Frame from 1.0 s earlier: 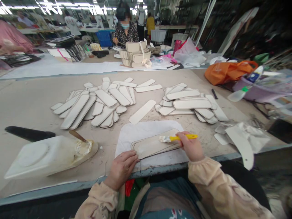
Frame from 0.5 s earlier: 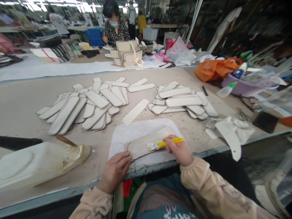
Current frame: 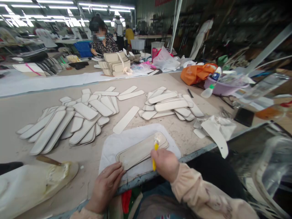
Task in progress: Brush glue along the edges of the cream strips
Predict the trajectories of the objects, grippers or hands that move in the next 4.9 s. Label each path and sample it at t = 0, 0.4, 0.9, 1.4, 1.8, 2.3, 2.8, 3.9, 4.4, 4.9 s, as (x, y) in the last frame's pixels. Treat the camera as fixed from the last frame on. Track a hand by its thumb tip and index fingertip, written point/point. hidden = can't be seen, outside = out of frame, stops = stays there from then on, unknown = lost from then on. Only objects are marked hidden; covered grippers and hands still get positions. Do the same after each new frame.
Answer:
yellow-handled glue brush: (156, 152) (152, 148) (134, 166) (164, 146) (180, 138) (191, 133) (192, 134) (187, 146) (181, 144) (171, 133)
thin plain cream strip: (126, 120) (126, 120) (126, 120) (126, 120) (126, 120) (129, 117) (128, 117) (153, 160) (147, 167) (146, 161)
left hand: (121, 174)/(124, 169) (122, 173)/(124, 169) (122, 172)/(126, 169) (124, 171)/(125, 169) (124, 170)/(124, 170) (121, 129)/(120, 130) (123, 127)/(119, 127) (132, 189)/(136, 177) (130, 187)/(128, 192) (133, 163)/(135, 168)
right hand: (155, 155)/(154, 158) (153, 146)/(150, 151) (135, 162)/(134, 165) (164, 143)/(161, 148) (178, 134)/(177, 140) (192, 128)/(187, 131) (194, 130)/(187, 132) (178, 155)/(187, 152) (172, 151)/(181, 148) (167, 141)/(171, 137)

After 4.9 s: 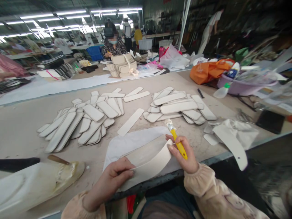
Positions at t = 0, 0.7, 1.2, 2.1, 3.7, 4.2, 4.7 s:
yellow-handled glue brush: (177, 139) (171, 136) (171, 136) (170, 136) (167, 141) (174, 136) (247, 125)
thin plain cream strip: (148, 168) (147, 150) (146, 151) (145, 151) (148, 151) (147, 154) (167, 164)
dark-edged cream strip: (145, 152) hidden hidden hidden hidden hidden (155, 142)
left hand: (134, 170)/(137, 175) (129, 158)/(123, 157) (125, 161)/(122, 158) (123, 178)/(129, 171) (126, 176)/(130, 170) unknown
right hand: (172, 147)/(177, 144) (164, 139)/(168, 138) (163, 140)/(167, 138) (162, 140)/(168, 138) (162, 150)/(164, 144) (169, 141)/(169, 139) (218, 136)/(234, 126)

